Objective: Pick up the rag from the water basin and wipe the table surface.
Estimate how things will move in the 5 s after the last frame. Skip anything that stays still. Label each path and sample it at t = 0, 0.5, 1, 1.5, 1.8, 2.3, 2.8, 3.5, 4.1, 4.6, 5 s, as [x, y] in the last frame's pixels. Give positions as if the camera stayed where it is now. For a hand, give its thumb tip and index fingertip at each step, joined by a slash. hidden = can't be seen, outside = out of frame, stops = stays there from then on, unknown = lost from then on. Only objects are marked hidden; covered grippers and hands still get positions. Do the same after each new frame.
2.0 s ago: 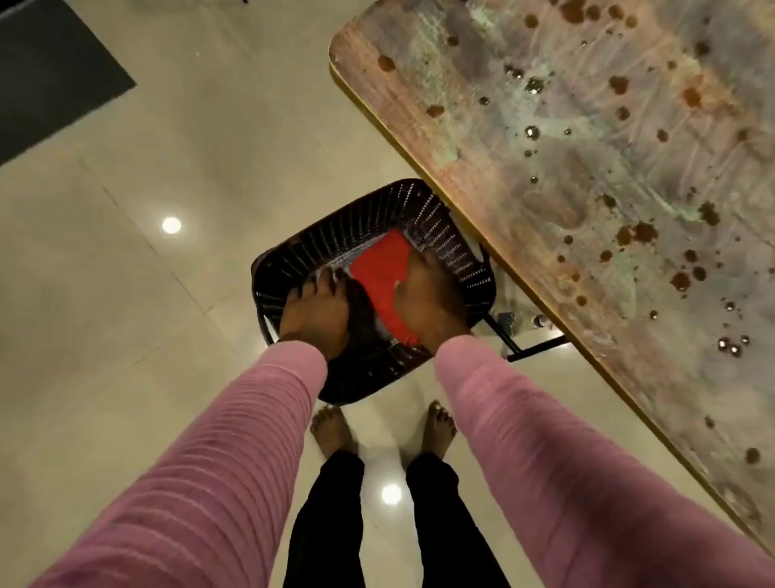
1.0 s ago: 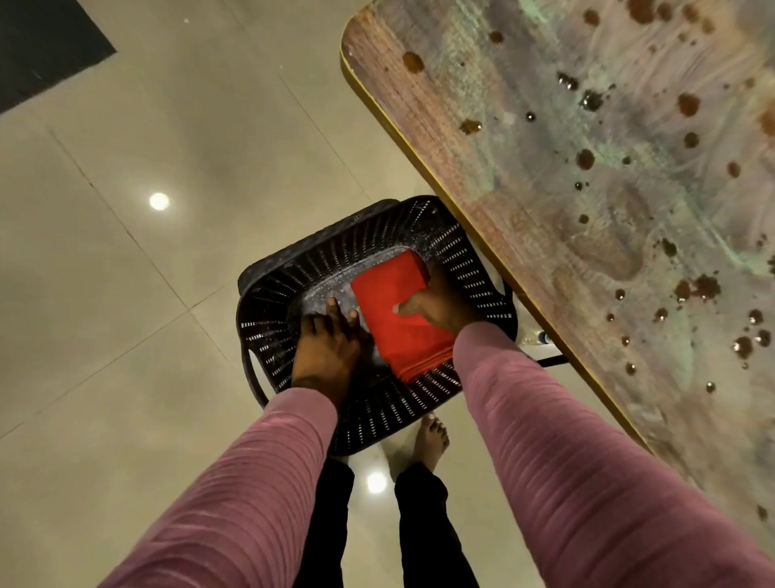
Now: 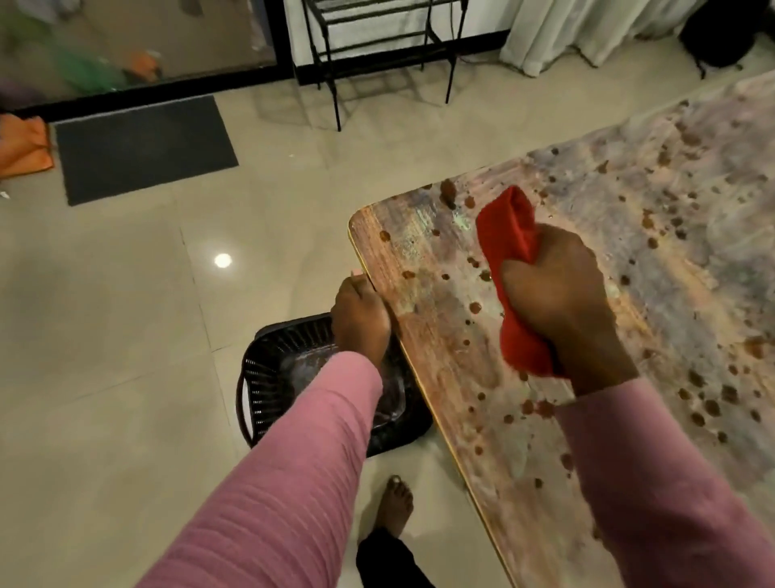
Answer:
red cloth rag: [515, 279] [457, 281] [447, 250] [435, 226] [384, 235] [370, 244] [382, 265] [423, 292] [408, 340] [430, 356] [446, 403]
left hand: [353, 273]/[369, 287] [350, 261]/[352, 263] [347, 270]/[345, 265] [349, 272]/[347, 263] [351, 273]/[350, 264] [356, 277]/[348, 263] [374, 272]/[364, 262] [341, 197]/[326, 191] [346, 197]/[329, 186] [363, 206]/[346, 189] [393, 254]/[373, 230]
right hand: [500, 265]/[503, 241] [430, 278]/[436, 251] [432, 240]/[429, 216] [430, 210]/[424, 191] [361, 233]/[362, 216] [360, 247]/[352, 227] [373, 268]/[363, 249] [409, 290]/[402, 269] [397, 337]/[386, 317] [424, 352]/[414, 337] [430, 406]/[414, 386]

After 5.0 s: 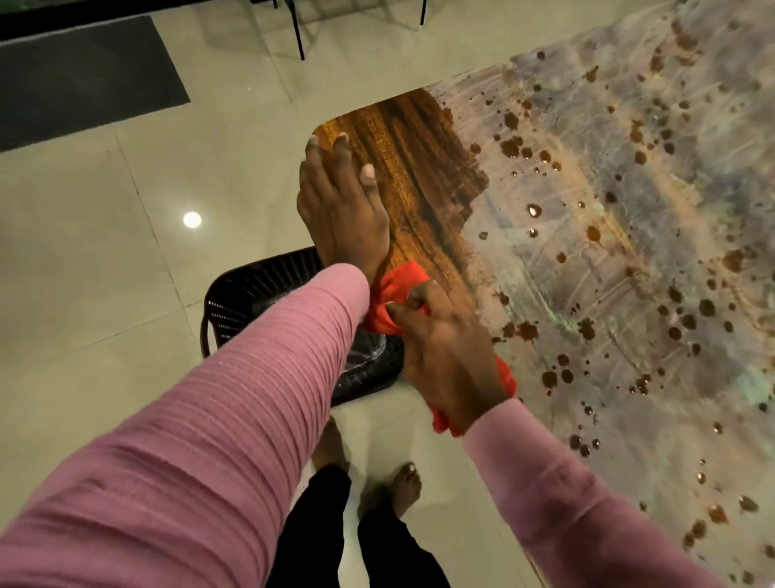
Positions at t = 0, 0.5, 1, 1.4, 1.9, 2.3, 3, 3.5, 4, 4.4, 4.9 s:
red cloth rag: [424, 327] [448, 354] [485, 377] [492, 452] [523, 487] [541, 538] [620, 546] outside outside outside outside
left hand: [360, 169]/[337, 144] [379, 202]/[351, 171] [389, 232]/[357, 200] [419, 289]/[390, 254] [436, 316]/[406, 280] [478, 370]/[454, 331] [493, 407]/[469, 362] [530, 460]/[506, 414] [528, 468]/[499, 425] [523, 470]/[493, 427] [499, 472]/[467, 430]
right hand: [407, 331]/[390, 312] [445, 355]/[426, 339] [476, 371]/[457, 355] [488, 453]/[465, 436] [522, 492]/[498, 470] [533, 548]/[512, 528] [619, 533]/[593, 494] outside/[645, 543] outside outside outside

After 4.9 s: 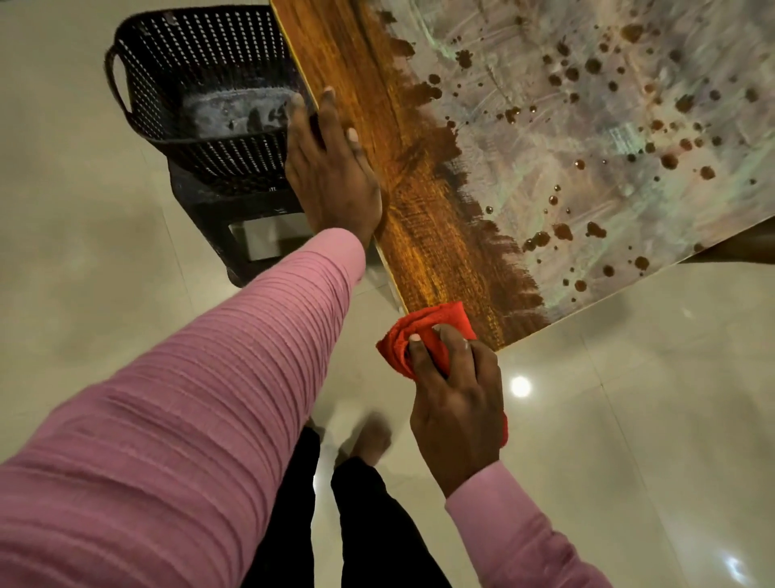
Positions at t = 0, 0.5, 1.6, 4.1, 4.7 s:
red cloth rag: [434, 354] [391, 264] [285, 38] outside outside
left hand: [344, 131]/[321, 97] [318, 110]/[297, 86] [232, 37]/[251, 52] outside outside
right hand: [424, 362]/[423, 339] [380, 268]/[372, 235] [271, 24]/[273, 12] outside outside

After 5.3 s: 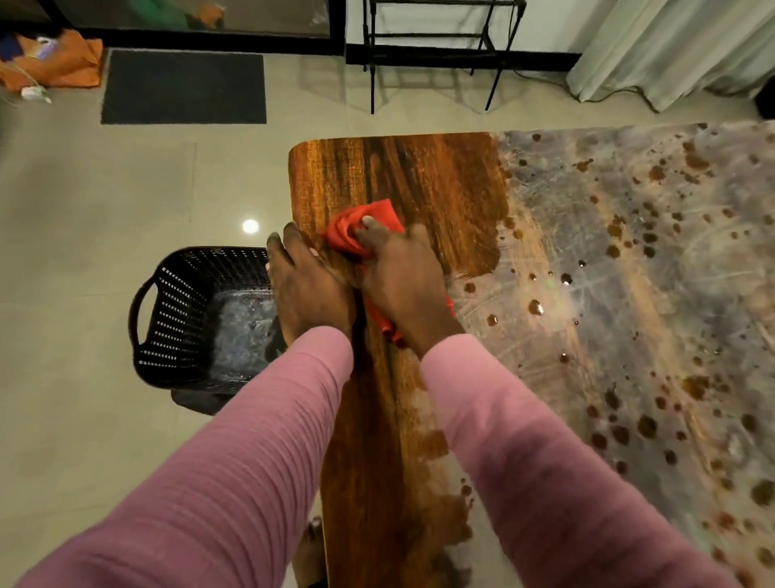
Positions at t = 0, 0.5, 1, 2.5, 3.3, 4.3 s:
red cloth rag: [378, 255] [398, 297] [406, 363] [485, 536] outside outside
left hand: [320, 249]/[292, 226] [310, 259]/[288, 225] [309, 262]/[285, 230] [328, 443]/[304, 410] outside/[327, 530] outside/[353, 577]
right hand: [368, 255]/[356, 225] [383, 300]/[374, 271] [383, 360]/[384, 327] [477, 552]/[467, 496] outside outside

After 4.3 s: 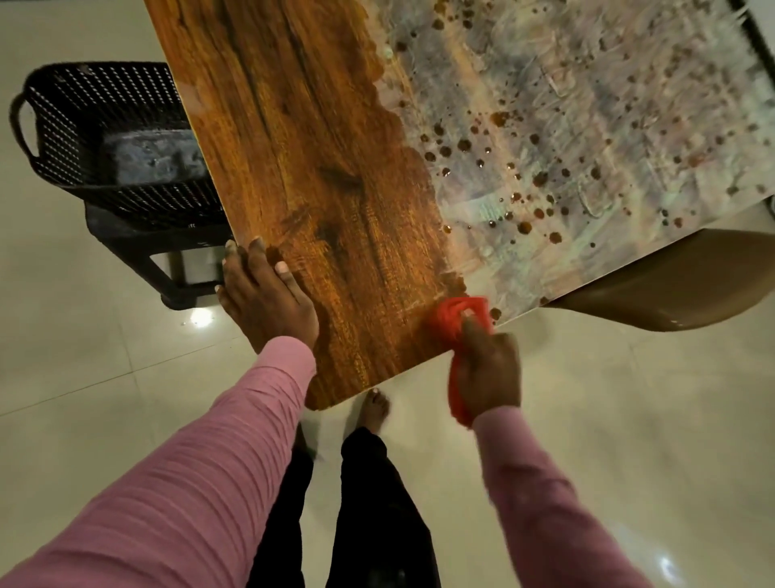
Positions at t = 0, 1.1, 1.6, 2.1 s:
red cloth rag: [465, 342] [469, 302] [430, 299] [468, 235]
left hand: [277, 262]/[256, 244] [374, 261]/[353, 243] [373, 264]/[354, 242] [380, 267]/[362, 240]
right hand: [463, 344]/[455, 320] [471, 312]/[455, 287] [426, 319]/[406, 286] [462, 253]/[460, 217]

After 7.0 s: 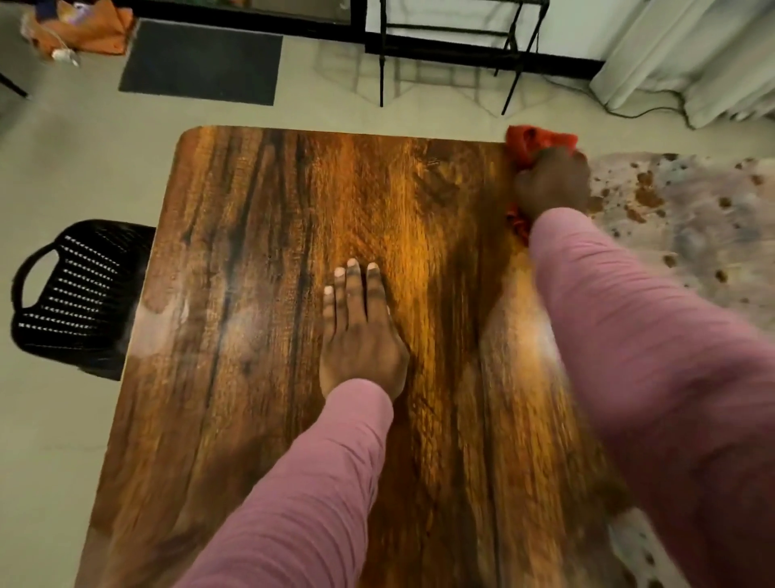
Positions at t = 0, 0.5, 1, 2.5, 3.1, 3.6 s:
red cloth rag: hidden hidden [506, 181] [742, 329] [765, 397] [682, 495]

